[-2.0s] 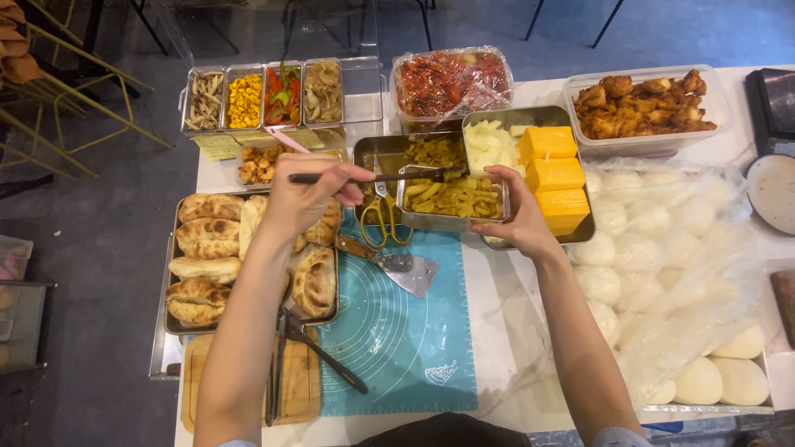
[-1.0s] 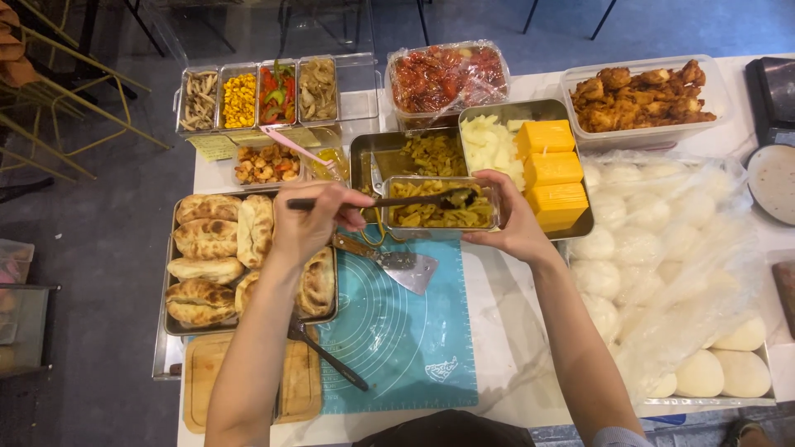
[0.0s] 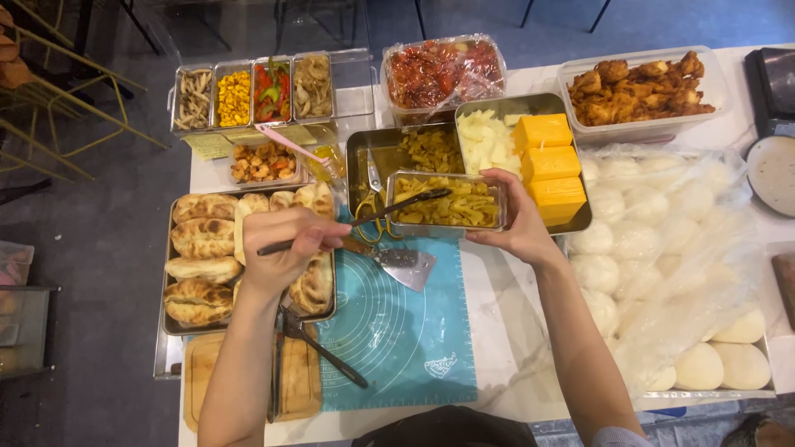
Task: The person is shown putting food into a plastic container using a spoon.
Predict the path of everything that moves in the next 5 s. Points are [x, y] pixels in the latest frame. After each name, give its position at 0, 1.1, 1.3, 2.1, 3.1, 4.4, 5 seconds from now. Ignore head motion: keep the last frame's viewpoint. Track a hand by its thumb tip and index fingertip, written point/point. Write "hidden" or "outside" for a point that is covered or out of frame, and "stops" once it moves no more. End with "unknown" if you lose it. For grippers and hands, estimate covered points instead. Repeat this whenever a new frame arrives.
long dark slotted spoon: [358, 221] [367, 175] [381, 162] [392, 187] [386, 184] [372, 180] [373, 154]
small clear plastic container of yellow pickles: [446, 204] [560, 212] [576, 220] [573, 276] [565, 249] [518, 219] [471, 190]
left hand: [322, 224]/[341, 224] [348, 169]/[364, 172] [376, 166]/[378, 161] [390, 190]/[391, 186] [375, 176]/[382, 182] [340, 172]/[363, 174] [321, 134]/[353, 146]
right hand: [469, 240]/[483, 173] [557, 260]/[617, 204] [572, 268]/[636, 214] [567, 323]/[634, 286] [554, 295]/[626, 255] [516, 258]/[569, 214] [488, 224]/[511, 162]

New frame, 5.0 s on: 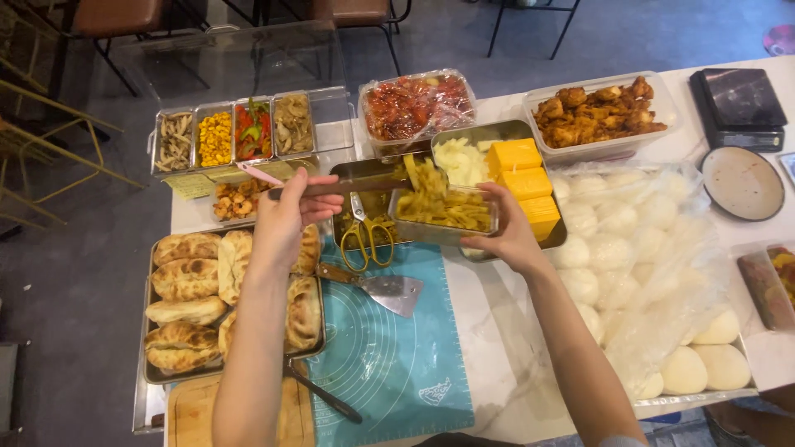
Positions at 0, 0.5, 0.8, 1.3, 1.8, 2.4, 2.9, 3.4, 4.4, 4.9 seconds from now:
long dark slotted spoon: [350, 186] [383, 197] [391, 176] [412, 180] [399, 187] [410, 217] [364, 225] [369, 220] [364, 241] [340, 238]
small clear plastic container of yellow pickles: [445, 214] [453, 241] [458, 236] [437, 242] [433, 249] [437, 236] [437, 230] [441, 231] [447, 226] [449, 229]
left hand: [299, 171]/[331, 181] [347, 158]/[369, 180] [370, 129]/[386, 161] [413, 129]/[415, 171] [401, 130]/[401, 175] [411, 229]/[408, 223] [317, 211]/[345, 226] [323, 205]/[351, 218] [290, 212]/[330, 235] [275, 229]/[313, 235]
right hand: [464, 244]/[479, 185] [488, 268]/[484, 206] [487, 268]/[484, 205] [469, 273]/[465, 208] [463, 281]/[461, 217] [463, 271]/[466, 207] [463, 265]/[469, 202] [467, 266]/[471, 201] [472, 261]/[482, 197] [472, 268]/[484, 203]

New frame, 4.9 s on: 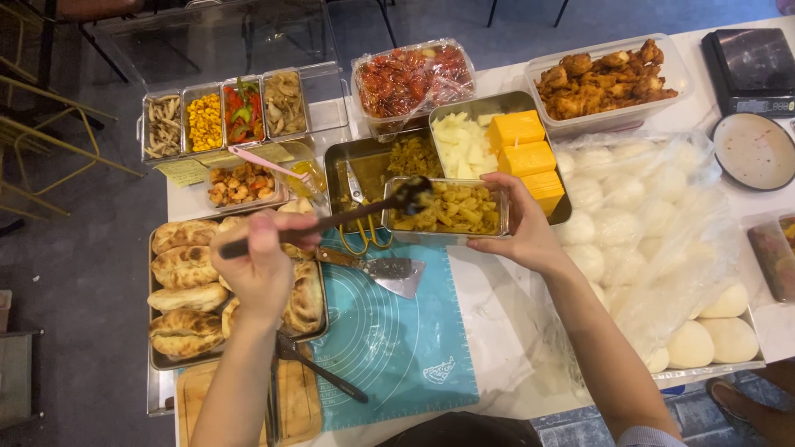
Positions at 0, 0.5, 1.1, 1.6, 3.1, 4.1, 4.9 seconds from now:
long dark slotted spoon: [329, 222] [389, 250] [374, 253] [364, 245] [474, 286] [449, 279] [370, 256]
small clear plastic container of yellow pickles: [446, 209] [436, 220] [438, 220] [455, 223] [568, 309] [556, 308] [519, 292]
left hand: [258, 216]/[301, 220] [349, 259]/[374, 256] [323, 273]/[355, 259] [303, 252]/[339, 246] [404, 260]/[436, 275] [374, 260]/[402, 274] [270, 261]/[306, 262]
right hand: [471, 248]/[483, 180] [461, 257]/[474, 189] [463, 256]/[477, 189] [479, 262]/[496, 193] [574, 359]/[628, 302] [562, 359]/[615, 306] [523, 341]/[581, 288]

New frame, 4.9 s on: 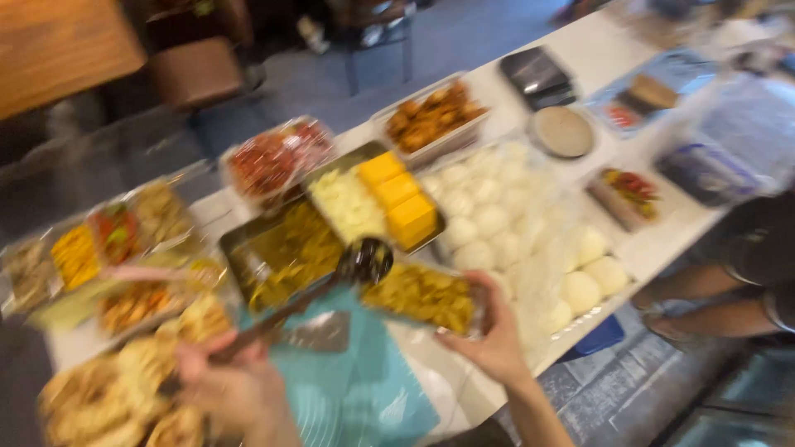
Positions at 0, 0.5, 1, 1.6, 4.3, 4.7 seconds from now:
long dark slotted spoon: [283, 315] [241, 271] [262, 255] [273, 253] hidden hidden
small clear plastic container of yellow pickles: [420, 297] [407, 300] [410, 303] [407, 299] hidden [138, 268]
left hand: [178, 355]/[219, 344] [215, 279]/[224, 273] [249, 251]/[258, 251] [257, 253]/[268, 252] unknown
right hand: [438, 337]/[464, 275] [437, 336]/[464, 273] [440, 339]/[467, 276] [437, 338]/[463, 276] [522, 251]/[527, 239] [390, 393]/[380, 385]

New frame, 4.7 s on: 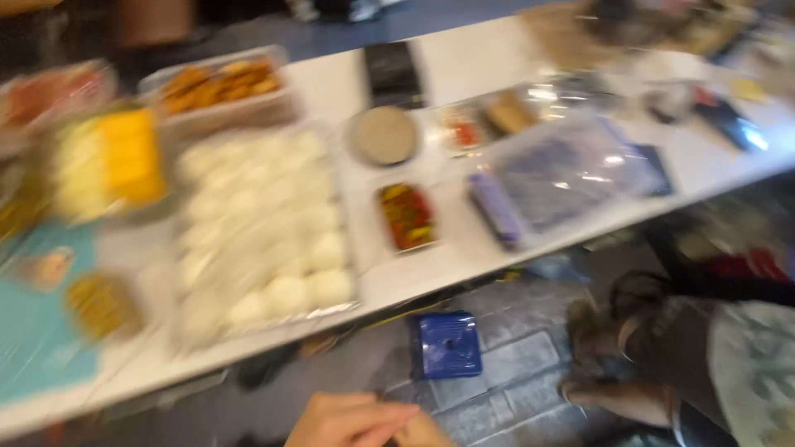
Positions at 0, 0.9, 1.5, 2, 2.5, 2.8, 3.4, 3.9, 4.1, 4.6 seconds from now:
long dark slotted spoon: hidden [293, 214] [256, 306] [232, 315] [198, 312] [140, 319] [132, 327] [115, 348] [128, 347] [119, 359]
small clear plastic container of yellow pickles: [103, 307] [103, 307] [322, 393] [311, 387] [235, 368] [220, 316] [208, 313] stops
left hand: [387, 431]/[404, 413] [310, 332]/[306, 337] [272, 321]/[250, 313] [229, 318]/[232, 306] [184, 342]/[195, 324] [100, 364]/[124, 339] [66, 349]/[107, 331] [97, 382]/[114, 359] [98, 375]/[123, 357] [80, 386]/[114, 367]
right hand: [382, 424]/[372, 416] [396, 374]/[396, 352] [360, 424]/[396, 366] [373, 406]/[398, 370] [328, 385]/[351, 342] [280, 333]/[300, 290] [272, 316]/[259, 277] [269, 324]/[255, 281] stops

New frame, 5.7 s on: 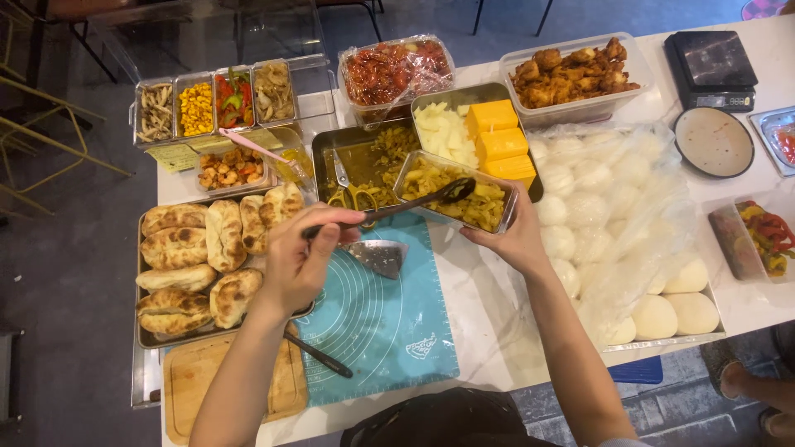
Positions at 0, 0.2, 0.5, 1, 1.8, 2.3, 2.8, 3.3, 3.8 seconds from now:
long dark slotted spoon: [391, 210] [345, 184] [339, 177] [375, 166] [381, 172] [352, 171] [362, 163] [359, 171] [334, 157]
small clear plastic container of yellow pickles: [455, 194] [468, 209] [491, 260] [495, 283] [500, 260] [484, 250] [481, 254] [478, 242] [450, 205]
left hand: [331, 224]/[352, 216] [271, 208]/[297, 198] [311, 182]/[321, 176] [379, 169]/[380, 159] [378, 175]/[382, 164] [345, 179]/[344, 170] [341, 166]/[351, 164] [333, 170]/[346, 169] [288, 165]/[308, 163]
right hand: [463, 231]/[487, 183] [470, 246]/[500, 203] [487, 293]/[519, 259] [498, 312]/[532, 281] [499, 295]/[535, 264] [479, 286]/[513, 256] [477, 288]/[511, 258] [472, 276]/[508, 244] [447, 238]/[480, 204]

